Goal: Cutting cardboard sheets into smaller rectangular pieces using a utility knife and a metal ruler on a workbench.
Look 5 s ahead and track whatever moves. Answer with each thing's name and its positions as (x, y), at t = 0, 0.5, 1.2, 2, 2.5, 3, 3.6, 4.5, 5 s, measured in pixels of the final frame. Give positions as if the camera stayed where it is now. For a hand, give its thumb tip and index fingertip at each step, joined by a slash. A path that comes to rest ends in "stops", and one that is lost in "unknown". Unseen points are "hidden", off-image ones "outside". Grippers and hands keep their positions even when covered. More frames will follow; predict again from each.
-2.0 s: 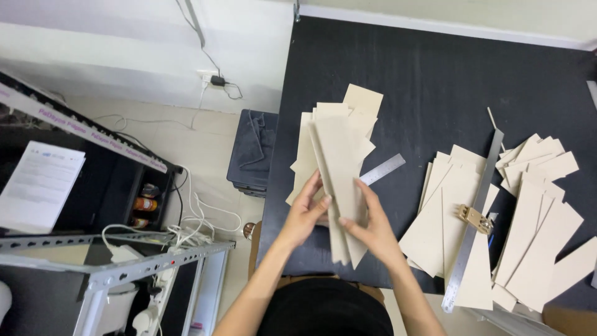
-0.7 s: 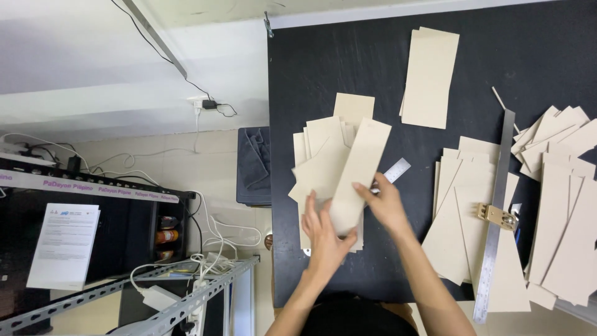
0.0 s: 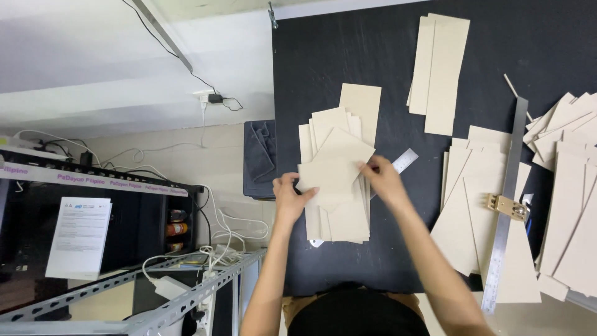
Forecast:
bunch of small cardboard rectangles: (336, 170) (420, 94) (450, 90) stops
stack of cardboard strips: (334, 219) (334, 219) (335, 225) (375, 298) (374, 293) (310, 330) outside hidden outside
left hand: (317, 193)/(297, 177) (330, 200)/(316, 185) (345, 210)/(340, 191) (330, 219)/(332, 194) (298, 242)/(305, 222) (306, 231)/(298, 222) outside/(381, 310) (331, 260)/(286, 243) (247, 216)/(236, 210)
right hand: (357, 165)/(364, 161) (431, 105)/(444, 92) (353, 181)/(374, 180) (374, 190)/(390, 180) (390, 175)/(396, 166) (421, 164)/(408, 178) (447, 197)/(429, 188) (392, 202)/(383, 177) (387, 217)/(401, 207)

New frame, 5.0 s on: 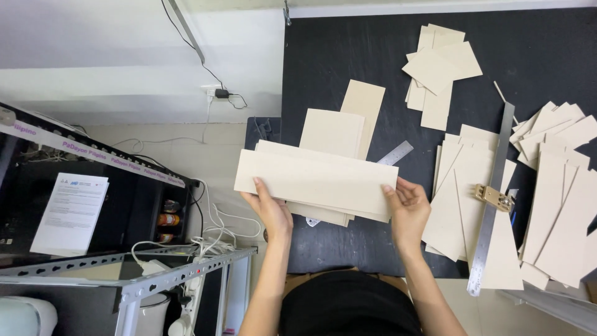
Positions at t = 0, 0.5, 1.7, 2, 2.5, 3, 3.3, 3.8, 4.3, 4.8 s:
steel ruler with wooden stop: (492, 197) (492, 197) (492, 197) (492, 197) (492, 197) (495, 196) (494, 190) (383, 229) stops
stack of cardboard strips: (317, 182) (298, 178) (296, 186) (299, 186) (321, 179) (309, 191) (294, 204) (308, 193) stops
long cardboard strips: hidden (298, 148) (411, 148) (431, 108) (448, 80) stops
left hand: (253, 174)/(242, 172) (285, 180)/(285, 174) (281, 183)/(266, 164) (283, 178)/(265, 161) (297, 165)/(283, 149) (286, 187)/(261, 174) (267, 203)/(228, 208) (261, 189)/(233, 184) (263, 189)/(232, 185) (256, 195)/(228, 191)
right hand: (384, 187)/(397, 180) (335, 224)/(342, 172) (439, 189)/(393, 172) (454, 123)/(424, 112) (369, 194)/(357, 180) (475, 213)/(505, 215) (486, 220)/(505, 205) (397, 249)/(400, 227) (397, 248)/(400, 226) (398, 243)/(401, 230)

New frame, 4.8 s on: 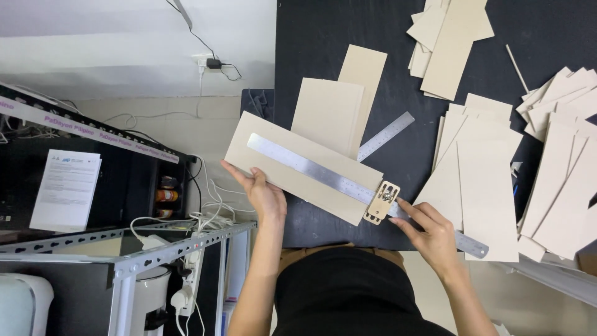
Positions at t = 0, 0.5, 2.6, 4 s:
steel ruler with wooden stop: (382, 203) (470, 170) (467, 175) (467, 175)
orange combination square: outside outside outside (341, 222)
stack of cardboard strips: (303, 168) (300, 185) (321, 131) (345, 167)
left hand: (249, 169)/(219, 165) (250, 171)/(227, 164) (284, 146)/(288, 139) (304, 197)/(302, 172)
right hand: (394, 217)/(398, 204) (465, 192)/(484, 185) (591, 164)/(563, 181) (372, 227)/(365, 229)

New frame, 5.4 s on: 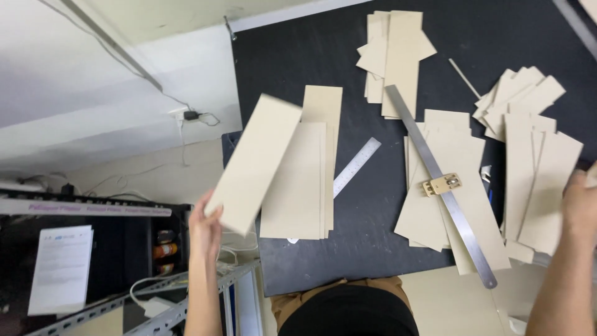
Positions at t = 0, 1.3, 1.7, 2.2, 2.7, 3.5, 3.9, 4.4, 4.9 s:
steel ruler with wooden stop: (440, 185) (440, 185) (440, 185) (440, 185) (440, 185) (440, 185) (381, 205) (347, 215) (343, 218)
stack of cardboard strips: (254, 163) (249, 78) stops
wide cardboard sheet: (297, 185) (276, 190) (265, 203) (316, 193) (334, 198) (276, 175) (267, 176) (269, 178) (275, 179)
wide cardboard sheets: hidden (282, 191) (274, 200) (324, 190) (338, 197) (286, 182) (275, 182) (277, 184) (281, 186)
left hand: (223, 208)/(215, 191) (260, 200)/(251, 186) (261, 221)/(245, 205) (286, 200)/(241, 173) (288, 201)/(280, 199) (272, 197)/(250, 185) (263, 193)/(243, 183) (264, 195)/(242, 184) (267, 196)/(247, 182)
right hand: (579, 169)/(582, 181) (297, 201)/(312, 181) (286, 207)/(292, 185) (346, 187)/(330, 180) (374, 194)/(383, 190) (432, 209)/(471, 197) (394, 234)/(401, 212) (365, 237)/(371, 215) (359, 240)/(365, 217)

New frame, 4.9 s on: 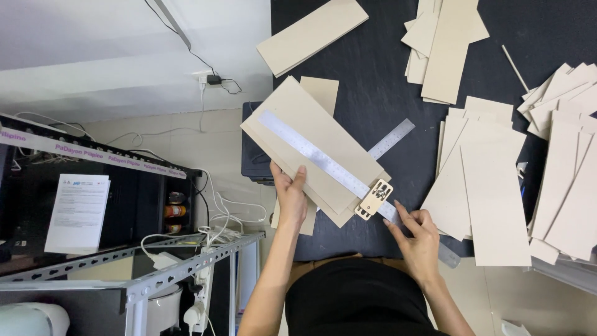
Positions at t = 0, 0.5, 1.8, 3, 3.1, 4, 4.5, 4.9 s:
steel ruler with wooden stop: (374, 200) (403, 191) (385, 206) (441, 192) (429, 196) (375, 188) stops
wide cardboard sheet: (314, 149) (299, 162) (320, 173) (299, 30) stops
wide cardboard sheets: (317, 158) (308, 188) (312, 201) (312, 201) (308, 168) (318, 168) stops
left hand: (301, 167)/(280, 150) (296, 180)/(276, 174) (250, 156)/(256, 148) (268, 117)/(253, 109) (269, 135)/(254, 128) (256, 155)/(255, 141) (255, 149)/(259, 138) (258, 150)/(261, 139)
right hand: (388, 223)/(398, 201) (415, 217)/(427, 200) (406, 223)/(410, 208) (445, 221)/(462, 205) (437, 226)/(452, 208) (396, 206)/(400, 192) stops

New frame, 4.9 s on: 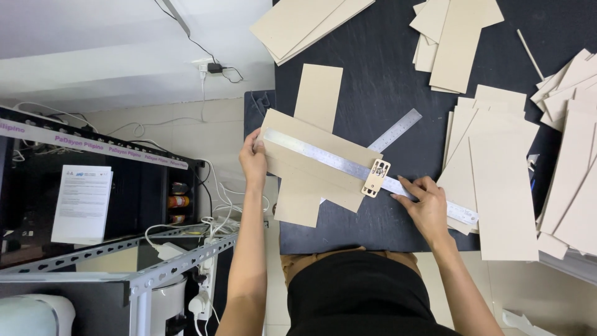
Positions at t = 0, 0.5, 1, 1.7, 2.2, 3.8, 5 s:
steel ruler with wooden stop: (375, 177) (374, 180) (376, 181) (443, 170) (505, 168) (447, 108) (447, 108)
orange combination square: hidden hidden hidden hidden hidden (554, 178) (393, 206)
wide cardboard sheets: (319, 161) (319, 161) (317, 165) (320, 22) stops
long tan cardboard strip: (317, 100) (317, 100) (317, 100) (317, 100) (310, 147) (370, 126) (392, 125)
left hand: (258, 141)/(260, 130) (264, 140)/(260, 128) (264, 145)/(259, 133) (271, 71)/(239, 67) (296, 203)/(277, 187) (319, 166)/(319, 145) (330, 172)/(329, 163)
right hand: (395, 196)/(400, 181) (395, 198)/(401, 183) (397, 200)/(402, 185) (446, 200)/(466, 188) (486, 203)/(509, 199) (580, 231)/outside (449, 222)/(452, 196)

